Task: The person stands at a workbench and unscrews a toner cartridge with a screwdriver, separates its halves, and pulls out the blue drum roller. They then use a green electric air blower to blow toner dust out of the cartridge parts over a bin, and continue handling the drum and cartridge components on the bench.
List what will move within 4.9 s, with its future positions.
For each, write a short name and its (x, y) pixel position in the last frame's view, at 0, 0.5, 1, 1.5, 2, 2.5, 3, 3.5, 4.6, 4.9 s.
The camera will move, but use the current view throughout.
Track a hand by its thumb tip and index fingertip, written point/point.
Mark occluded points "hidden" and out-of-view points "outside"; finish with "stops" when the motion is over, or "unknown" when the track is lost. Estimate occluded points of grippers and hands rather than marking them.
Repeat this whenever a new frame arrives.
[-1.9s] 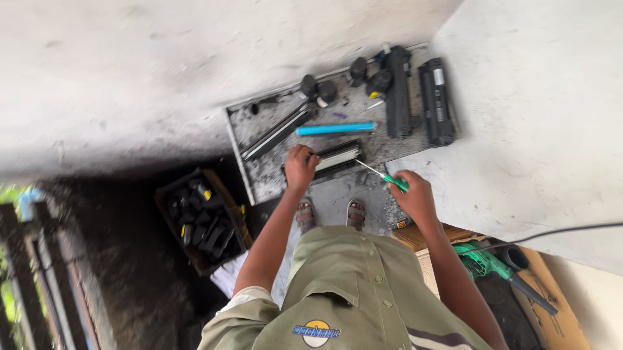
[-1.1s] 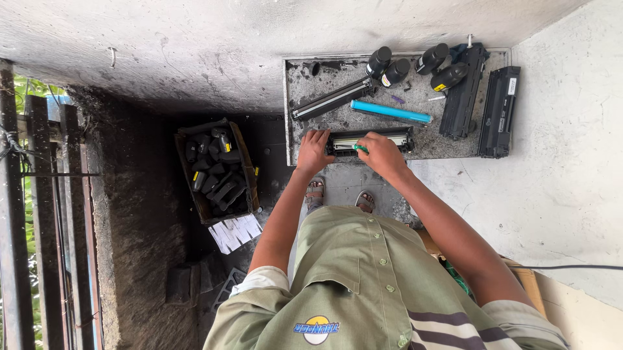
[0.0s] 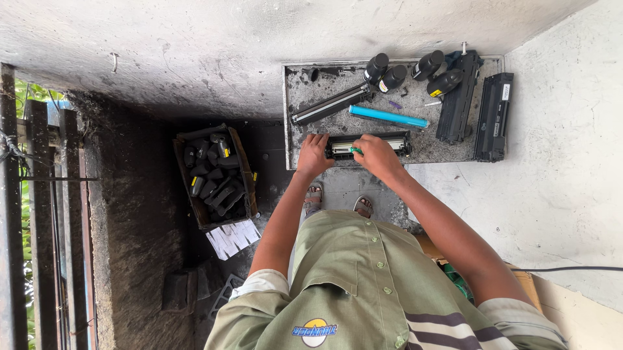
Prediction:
green-handled screwdriver: (353, 150) hidden hidden hidden hidden (331, 129) hidden hidden (344, 135) (351, 134)
right hand: (354, 154)/(355, 147) (344, 137)/(348, 136) (340, 141)/(341, 141) (334, 142)/(334, 138) (336, 141)/(335, 130) (325, 133)/(338, 129) (335, 135)/(340, 133) (337, 137)/(348, 134) (347, 138)/(347, 135) (351, 131)/(354, 128)

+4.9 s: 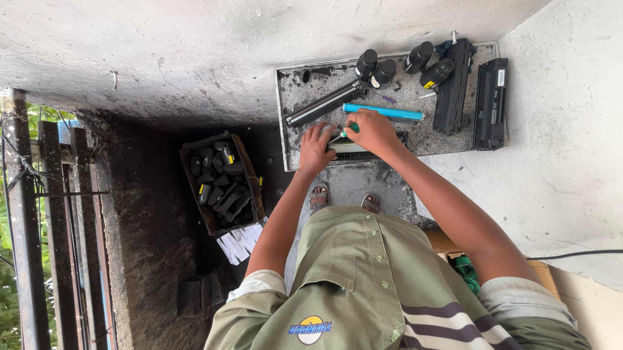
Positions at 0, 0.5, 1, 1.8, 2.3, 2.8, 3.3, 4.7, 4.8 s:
green-handled screwdriver: (347, 132) (315, 110) (318, 110) (321, 108) (322, 107) (323, 108) (322, 109) (295, 135) (284, 142)
black toner cartridge half: (362, 148) (363, 148) (364, 149) (364, 151) (361, 152) (363, 150) (362, 149) (336, 163) (328, 165)
metal wiper blade: hidden (368, 146) (368, 145) (365, 146) (363, 146) (362, 146) (363, 146) (413, 138) (407, 137)
left hand: (334, 151)/(335, 126) (323, 142)/(313, 139) (322, 142)/(314, 139) (320, 144)/(314, 142) (320, 142)/(314, 140) (322, 144)/(314, 141) (325, 145)/(316, 141) (297, 168)/(287, 165) (287, 175)/(278, 173)
right hand: (346, 129)/(350, 126) (330, 151)/(336, 149) (330, 148)/(334, 144) (405, 144)/(405, 142) (396, 148)/(397, 144) (356, 127)/(360, 125) (350, 149)/(348, 138) (403, 144)/(402, 140) (393, 141)/(393, 139)

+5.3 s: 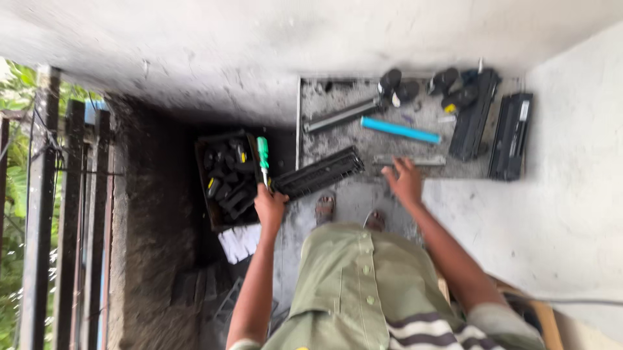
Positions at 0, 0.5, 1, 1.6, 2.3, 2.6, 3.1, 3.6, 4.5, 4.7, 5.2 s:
green-handled screwdriver: (264, 162) (274, 151) (343, 144) (359, 149) (368, 149) stops
black toner cartridge half: (317, 174) (348, 149) (372, 159) (411, 164) (444, 180) (435, 173) (350, 157) (192, 165) (231, 191) (234, 197) (205, 200)
left hand: (279, 193)/(268, 194) (298, 174)/(291, 181) (342, 170)/(345, 164) (356, 169)/(349, 166) (345, 152)/(347, 151) (345, 153)/(349, 147) (302, 212)/(294, 206) (274, 284)/(271, 282) (224, 200)/(232, 188) (225, 202)/(233, 179) (193, 194)/(202, 181)
right hand: (382, 166)/(392, 153) (356, 150)/(361, 140) (384, 157)/(382, 142) (421, 162)/(418, 146) (445, 187)/(451, 167) (437, 185)/(448, 157) (356, 167)/(350, 140) (195, 185)/(186, 153) (225, 208)/(210, 192) (250, 215)/(238, 187) (445, 255)/(456, 247)

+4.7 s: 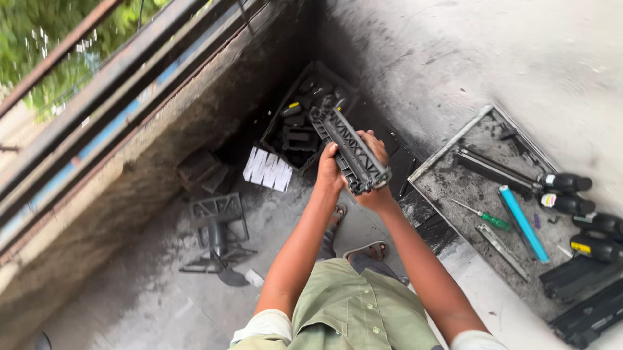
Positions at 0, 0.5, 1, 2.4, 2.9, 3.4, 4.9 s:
black toner cartridge half: (349, 148) (316, 125) (318, 169) (376, 278) (344, 254) (344, 212) (321, 134)
green electric air blower: outside outside outside outside outside hidden (384, 349)
left hand: (336, 144)/(356, 130) (315, 112)/(329, 108) (315, 154)/(331, 151) (378, 291)/(383, 274) (343, 260)/(355, 250) (345, 213)/(351, 201) (322, 145)/(313, 117)
right hand: (348, 174)/(367, 145) (427, 333)/(440, 335) (398, 344)/(410, 339) outside outside outside (420, 349)/(435, 318)

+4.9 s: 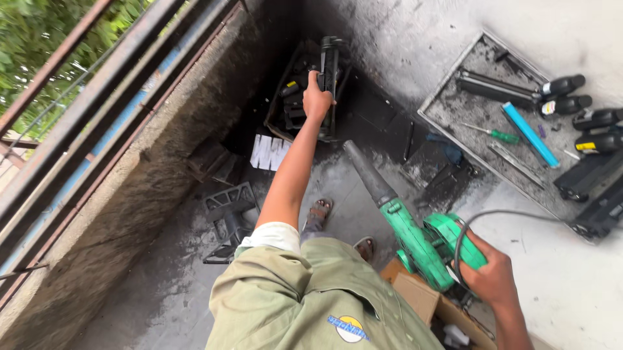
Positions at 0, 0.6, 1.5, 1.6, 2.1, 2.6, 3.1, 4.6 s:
black toner cartridge half: (328, 86) (316, 89) (304, 97) (308, 96) (311, 102) (342, 109) (339, 102) (381, 117)
green electric air blower: (428, 245) (422, 231) (425, 237) (426, 235) (427, 236) (429, 241) (429, 232) (447, 269)
left hand: (331, 95)/(319, 71) (324, 82)/(301, 64) (306, 74)/(313, 74) (308, 67)/(325, 80) (327, 78)/(336, 89) (339, 106)/(332, 94) (343, 102)/(334, 88) (387, 111)/(385, 96)
right hand: (456, 261)/(465, 230) (447, 244)/(458, 214) (451, 249)/(459, 220) (449, 249)/(462, 219) (454, 250)/(467, 219) (459, 253)/(471, 228) (459, 249)/(473, 226) (474, 288)/(485, 260)

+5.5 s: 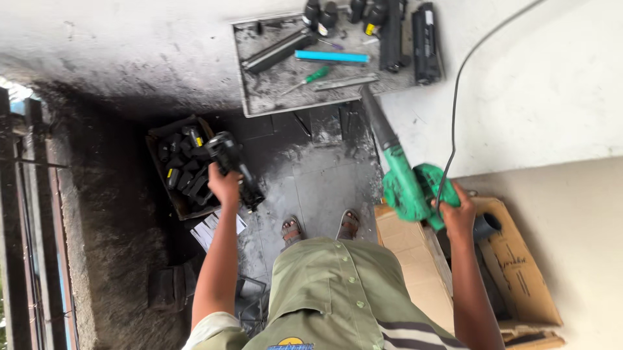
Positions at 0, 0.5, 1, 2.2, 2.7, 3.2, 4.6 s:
black toner cartridge half: (235, 171) (226, 186) (214, 159) (205, 129) (208, 105) (259, 131) (276, 128)
green electric air blower: (414, 190) (437, 113) (427, 63) (479, 281) (447, 247) (423, 223) (347, 146)
left hand: (234, 168)/(224, 162) (226, 183)/(216, 182) (213, 158)/(206, 154) (204, 129)/(201, 124) (209, 104)/(192, 94) (255, 121)/(244, 122) (272, 120)/(259, 118)
right hand: (435, 203)/(449, 182) (448, 125)/(468, 106) (441, 72)/(458, 56) (491, 278)/(508, 268) unknown

